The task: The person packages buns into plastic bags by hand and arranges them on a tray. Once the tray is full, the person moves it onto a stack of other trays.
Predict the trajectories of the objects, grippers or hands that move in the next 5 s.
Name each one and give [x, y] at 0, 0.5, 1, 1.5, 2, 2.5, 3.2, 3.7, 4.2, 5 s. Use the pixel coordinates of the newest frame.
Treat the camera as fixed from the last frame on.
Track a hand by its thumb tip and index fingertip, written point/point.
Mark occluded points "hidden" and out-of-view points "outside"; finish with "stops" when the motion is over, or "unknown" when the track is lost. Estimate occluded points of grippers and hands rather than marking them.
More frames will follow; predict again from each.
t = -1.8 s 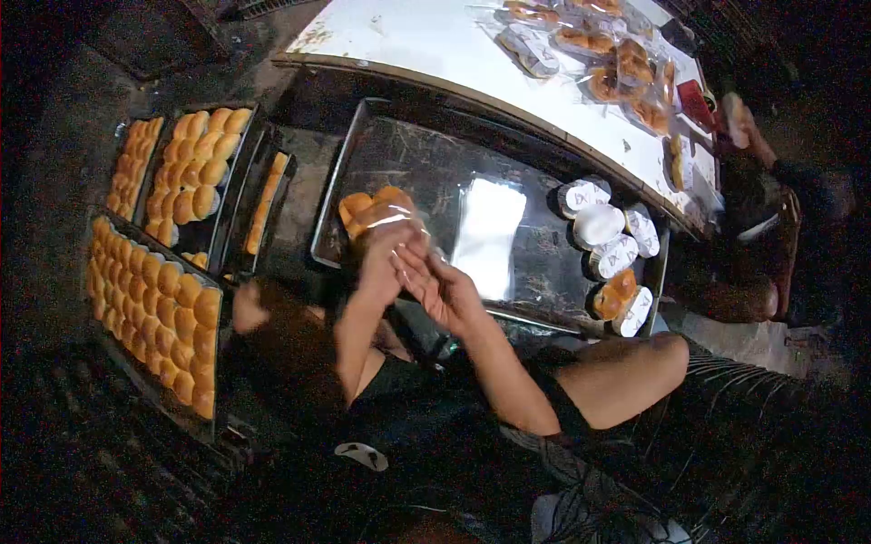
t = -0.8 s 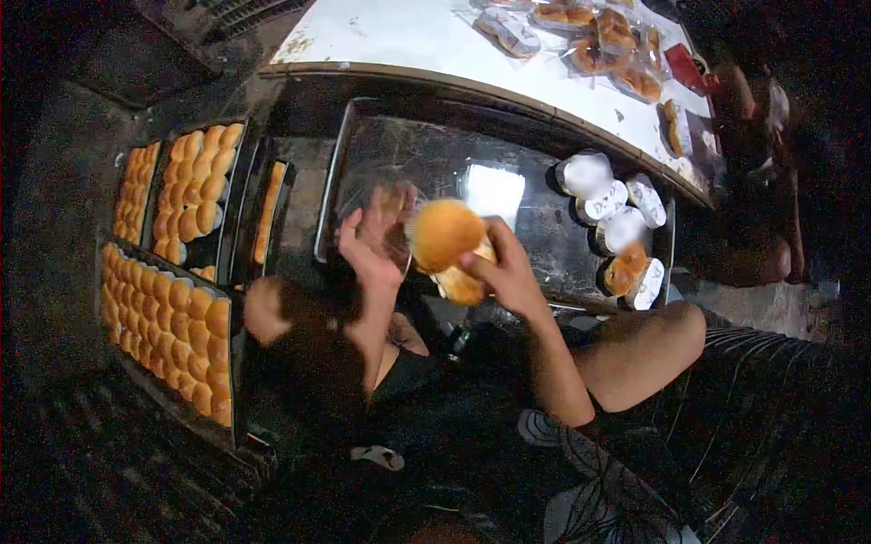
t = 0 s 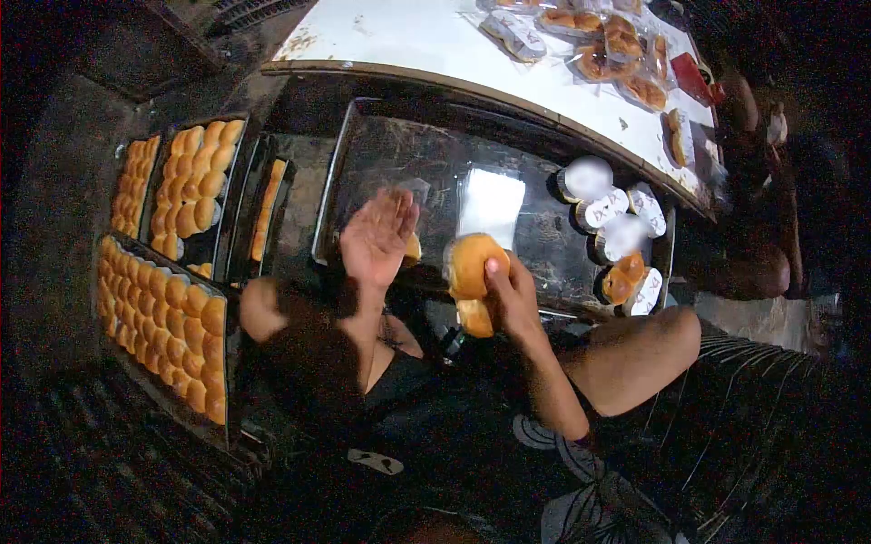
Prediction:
golden double bun in paper liner: [476, 282] [447, 257] [428, 260] [438, 204] outside hidden hidden hidden hidden hidden
dented double bun in paper liner: [410, 246] [410, 246] [410, 246] [410, 246] [410, 246] [410, 246] [410, 246] [418, 242] [445, 250] [451, 253]
clear plastic bag: [392, 215] [392, 194] [410, 210] [434, 193] outside hidden hidden hidden hidden hidden
clear plastic bag: hidden hidden hidden hidden hidden [489, 243] [442, 218] [325, 220] [380, 205] [395, 206]
left hand: [370, 206]/[386, 188] [410, 222]/[390, 180] [394, 233]/[427, 209] [436, 244]/[448, 237] [460, 295]/[463, 287] [481, 298]/[485, 291] [430, 238]/[435, 220] [305, 215]/[320, 199] [403, 222]/[382, 189] [432, 237]/[393, 194]
right hand: [482, 262]/[483, 259] [451, 243]/[472, 234] [435, 275]/[464, 244] [445, 253]/[475, 225] [525, 154]/[560, 120] [488, 292]/[497, 298] [480, 226]/[447, 214] [406, 256]/[430, 230] [447, 239]/[459, 253] [448, 232]/[461, 227]

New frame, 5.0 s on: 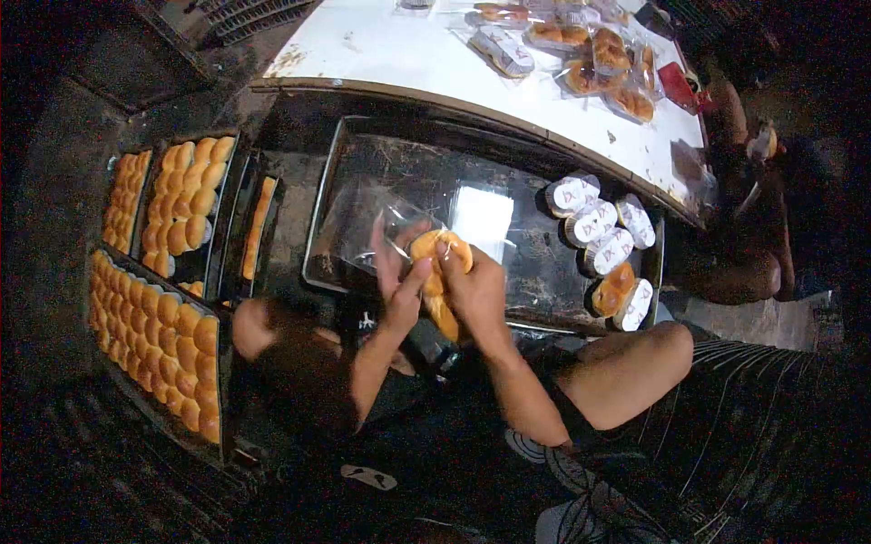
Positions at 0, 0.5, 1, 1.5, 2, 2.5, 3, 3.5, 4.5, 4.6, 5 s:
dented double bun in paper liner: [441, 276] [422, 255] [616, 99] hidden hidden hidden hidden hidden hidden hidden hidden
browned double bun in paper liner: [612, 290] [612, 290] [612, 290] [612, 290] [612, 290] [617, 291] [458, 281] [438, 287] [425, 246] [447, 261] hidden
clear plastic bag: [385, 231] [419, 249] [616, 99] hidden hidden hidden hidden hidden hidden hidden hidden
clear plastic bag: hidden hidden hidden [485, 256] [408, 239] [390, 249] [399, 244] [407, 246] [416, 233] [441, 251] hidden
left hand: [422, 259]/[383, 216] [387, 252]/[412, 243] [475, 337]/[476, 320] [472, 305]/[474, 294] [424, 251]/[428, 236] [368, 238]/[377, 223] [389, 238]/[384, 217] [386, 253]/[387, 224] [423, 265]/[451, 257] [447, 283]/[460, 282] [507, 276]/[498, 258]
right hand: [438, 254]/[450, 248] [422, 277]/[459, 247] [552, 135]/[582, 108] [474, 319]/[479, 303] [533, 276]/[537, 276] [612, 274]/[629, 275] [467, 322]/[468, 286] [460, 325]/[449, 290] [442, 307]/[451, 272] [472, 298]/[498, 277] [537, 204]/[566, 175]

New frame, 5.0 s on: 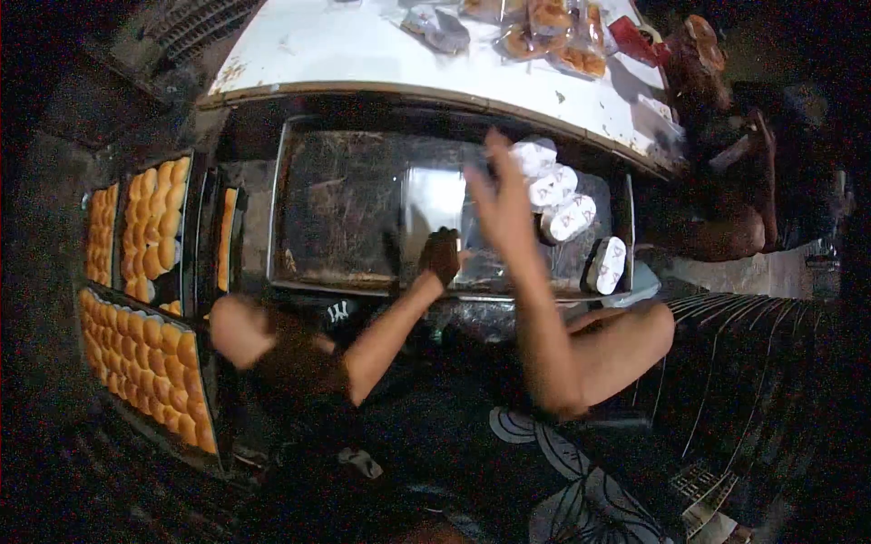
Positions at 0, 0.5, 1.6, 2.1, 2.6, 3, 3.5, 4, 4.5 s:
plump double bun in paper liner: [568, 218] [568, 218] [582, 218] [551, 198] [387, 270] [411, 291] [405, 279] [403, 292] [397, 291]
golden double bun in paper liner: [551, 186] [551, 186] [616, 209] [605, 185] [550, 218] stops
double bun in white printed liner: [535, 156] [535, 156] [581, 180] [573, 180] [563, 180] stops
clear plastic bag: hidden [443, 234] [336, 217] [338, 233] [347, 221] [361, 200] [365, 224] [360, 188] [328, 204]
left hand: [466, 251]/[455, 234] [451, 273]/[446, 276] [360, 226]/[359, 213] [307, 226]/[323, 214] [333, 235]/[331, 211] [381, 243]/[361, 207] [387, 251]/[345, 212] [380, 256]/[382, 222] [324, 229]/[355, 219]
right hand: [468, 174]/[497, 139] [446, 293]/[455, 287] [606, 216]/[593, 206] [566, 227]/[551, 213] [426, 283]/[430, 248] [428, 256]/[442, 235] [417, 253]/[455, 220] [405, 250]/[447, 221] [396, 274]/[419, 243]

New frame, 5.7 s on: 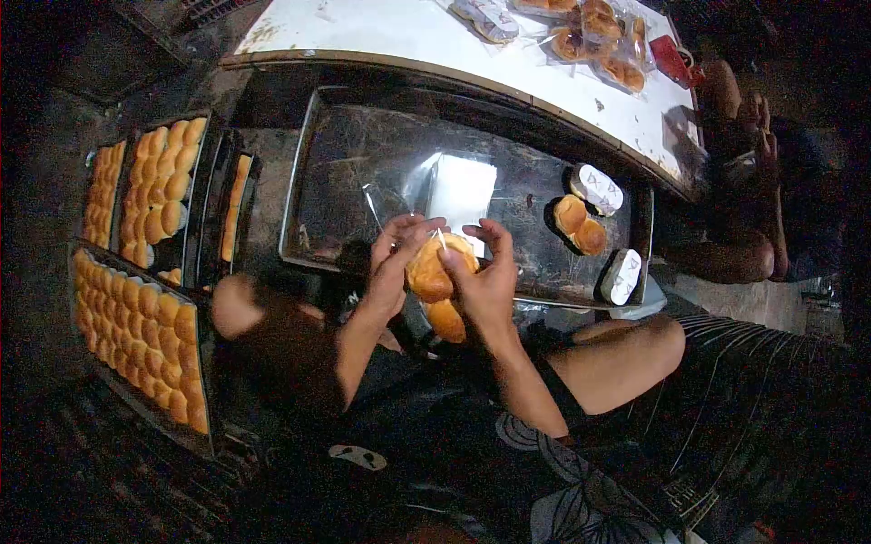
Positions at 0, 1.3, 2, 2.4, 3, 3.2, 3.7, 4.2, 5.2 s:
plump double bun in paper liner: [441, 282] [416, 333] [422, 353] [438, 246] [414, 280] [416, 257] [436, 207] hidden hidden
clear plastic bag: [406, 197] [373, 209] [371, 200] [365, 199] [382, 162] [400, 172] [434, 200] hidden hidden
left hand: [415, 231]/[426, 218] [349, 203]/[364, 203] [338, 205]/[352, 197] [339, 207]/[357, 193] [371, 229]/[394, 197] [397, 240]/[418, 217] [436, 257]/[437, 245] [421, 283]/[422, 283] [366, 210]/[379, 197]
right hand: [447, 249]/[480, 227] [448, 328]/[414, 272] [433, 337]/[398, 287] [432, 250]/[464, 215] [403, 261]/[449, 223] [417, 236]/[461, 205] [449, 256]/[478, 222] [442, 310]/[450, 302] [566, 241]/[584, 227]

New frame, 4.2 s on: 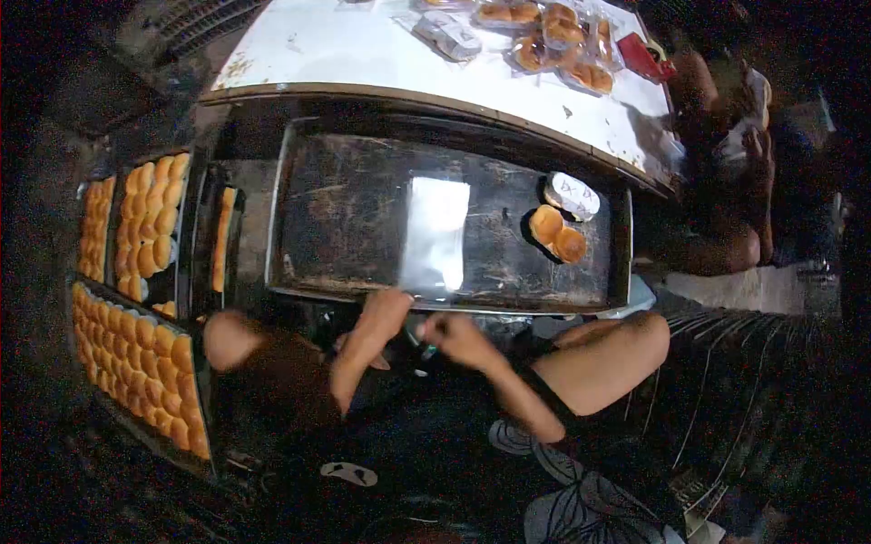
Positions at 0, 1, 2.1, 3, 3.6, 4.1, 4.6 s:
golden double bun in paper liner: [557, 234] [543, 238] [397, 293] [521, 8] hidden hidden hidden
clear plastic bag: hidden [363, 243] [343, 190] [521, 8] hidden hidden hidden
stack of flat clear plastic bags: [435, 235] [435, 235] [435, 235] [435, 235] [441, 237] [426, 172] [391, 58]
left hand: [401, 304]/[403, 303] [339, 239]/[351, 226] [410, 291]/[369, 235] [413, 250]/[413, 251] [420, 257]/[409, 256] [403, 198]/[397, 182] [376, 65]/[372, 71]
right hand: [421, 329]/[429, 320] [545, 250]/[562, 235] [405, 260]/[438, 238] [443, 156]/[480, 118] [461, 247]/[478, 242] [448, 217]/[444, 213] [457, 247]/[464, 235]

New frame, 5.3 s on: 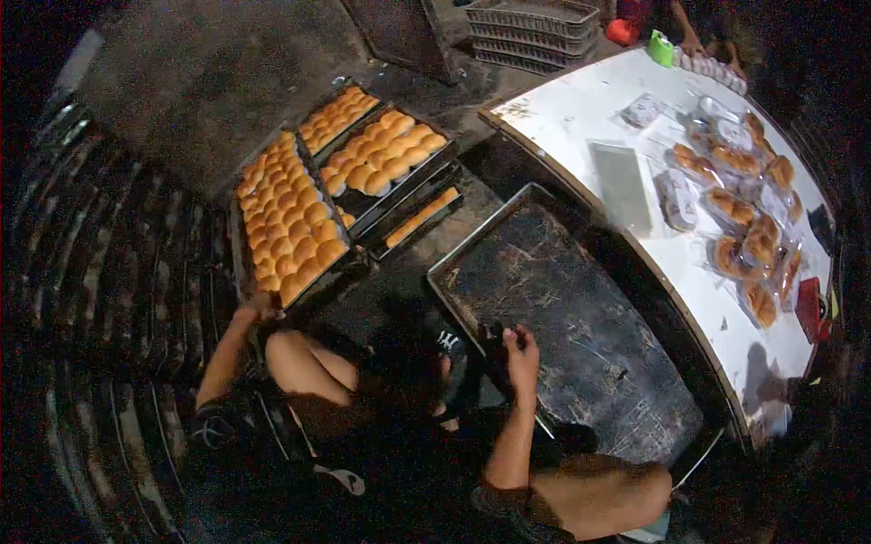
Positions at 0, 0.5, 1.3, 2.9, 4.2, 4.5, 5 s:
dark metal baking tray of buns: [287, 222] [304, 230] [419, 294] hidden hidden hidden hidden
left hand: [275, 309]/[272, 305] [347, 298]/[335, 300] [290, 317]/[279, 307] [264, 177]/[296, 161] unknown
right hand: [505, 330]/[517, 327] [464, 320]/[482, 313] [592, 389]/[589, 388] unknown

